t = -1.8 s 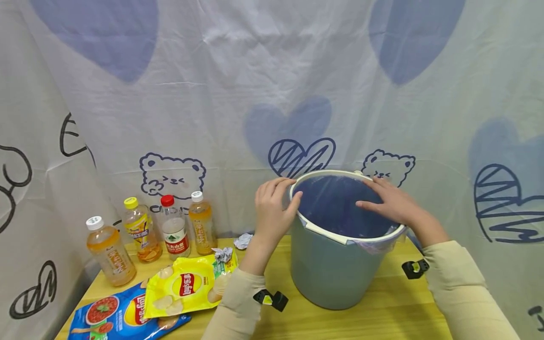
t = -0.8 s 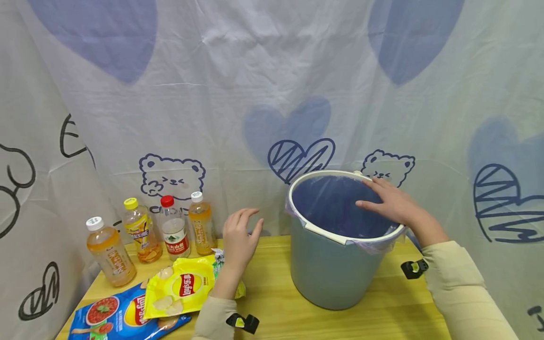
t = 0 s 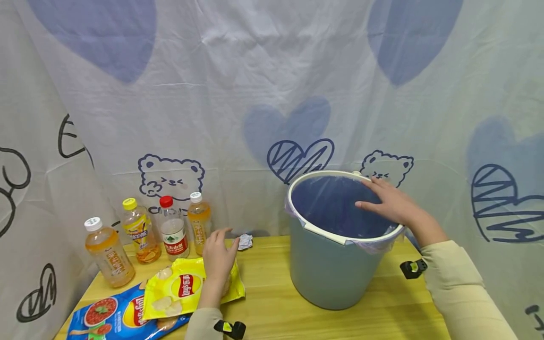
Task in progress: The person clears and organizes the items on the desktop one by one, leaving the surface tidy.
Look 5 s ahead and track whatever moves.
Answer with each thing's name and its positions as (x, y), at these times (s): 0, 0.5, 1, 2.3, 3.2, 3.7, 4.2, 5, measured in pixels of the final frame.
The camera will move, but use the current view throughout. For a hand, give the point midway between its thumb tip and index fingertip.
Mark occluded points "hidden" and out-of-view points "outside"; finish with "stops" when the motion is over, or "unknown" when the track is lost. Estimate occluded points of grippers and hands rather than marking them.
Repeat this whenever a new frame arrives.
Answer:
crumpled paper ball: (223, 255) (223, 255) (226, 255) (227, 256) (229, 248) (234, 241) (245, 237) (266, 224)
left hand: (236, 230) (232, 241) (228, 247) (230, 254) (232, 242) (237, 235) (247, 230) (262, 217)

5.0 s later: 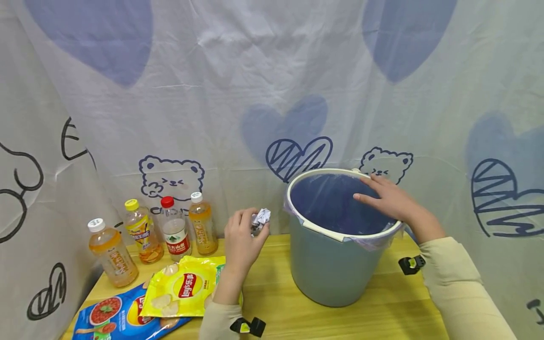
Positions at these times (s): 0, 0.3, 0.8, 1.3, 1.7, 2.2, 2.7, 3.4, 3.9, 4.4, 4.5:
crumpled paper ball: (261, 218) (265, 211) (278, 195) (292, 191) (302, 188) (312, 192) (315, 197) hidden hidden hidden hidden
left hand: (262, 215) (265, 209) (277, 196) (290, 191) (299, 189) (307, 192) (310, 197) (311, 196) (309, 197) (303, 194) (301, 194)

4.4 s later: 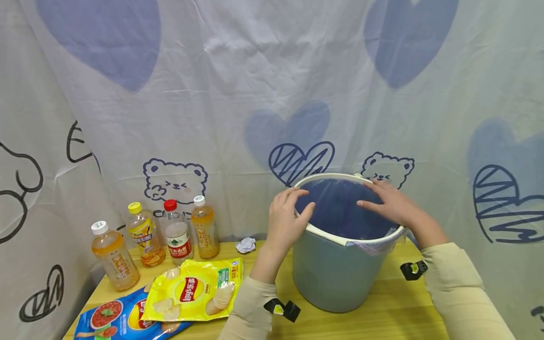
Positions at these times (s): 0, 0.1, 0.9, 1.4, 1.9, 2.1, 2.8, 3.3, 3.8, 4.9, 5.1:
crumpled paper ball: (246, 246) (246, 246) (246, 246) (246, 246) (246, 246) (246, 246) (246, 246) (248, 242) (250, 244) (256, 245) (258, 244)
left hand: (307, 198) (305, 197) (277, 203) (259, 212) (253, 218) (253, 221) (250, 231) (249, 236) (251, 240) (258, 242) (259, 240)

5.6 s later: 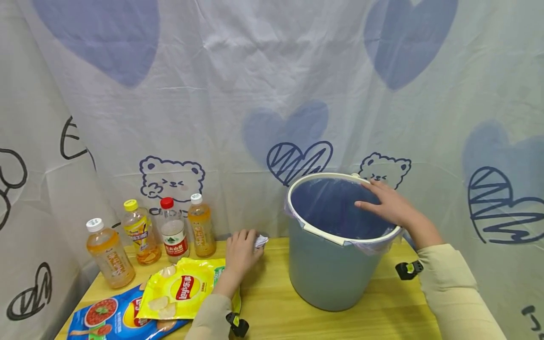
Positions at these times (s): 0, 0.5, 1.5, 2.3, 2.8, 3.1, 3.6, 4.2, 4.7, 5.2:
crumpled paper ball: (259, 242) (262, 239) (268, 227) (279, 207) (294, 197) (304, 194) (315, 197) (316, 199) hidden hidden
left hand: (258, 237) (261, 235) (267, 223) (277, 205) (292, 196) (302, 194) (313, 196) stops

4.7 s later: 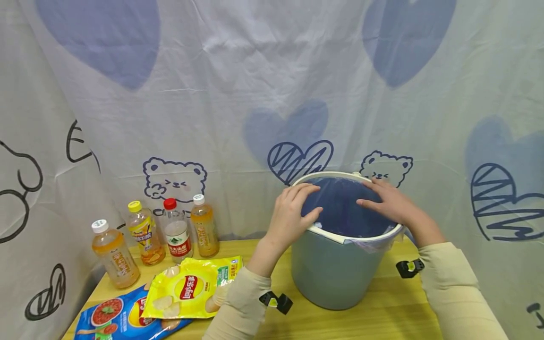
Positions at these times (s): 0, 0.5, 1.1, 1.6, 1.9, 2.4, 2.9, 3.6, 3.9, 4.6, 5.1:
left hand: (316, 198) (313, 198) (307, 202) (286, 212) (270, 217) (239, 225) (214, 225) (206, 210) (204, 207) stops

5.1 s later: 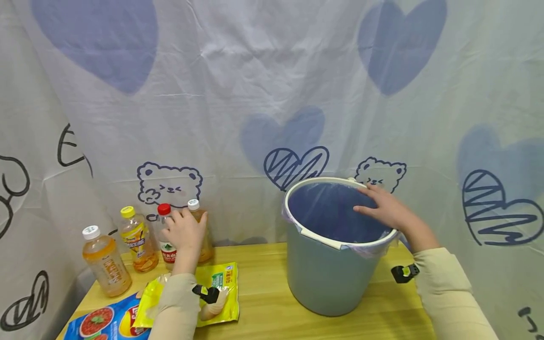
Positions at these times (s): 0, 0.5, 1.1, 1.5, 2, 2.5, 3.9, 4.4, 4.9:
white-capped bottle of amber tea: (201, 232) (203, 233) (205, 237) (208, 237) (217, 235) (229, 231) (268, 181) (277, 176) (288, 191)
left hand: (198, 211) (201, 212) (205, 214) (209, 214) (219, 209) (232, 201) (249, 165) (246, 164) (260, 178)

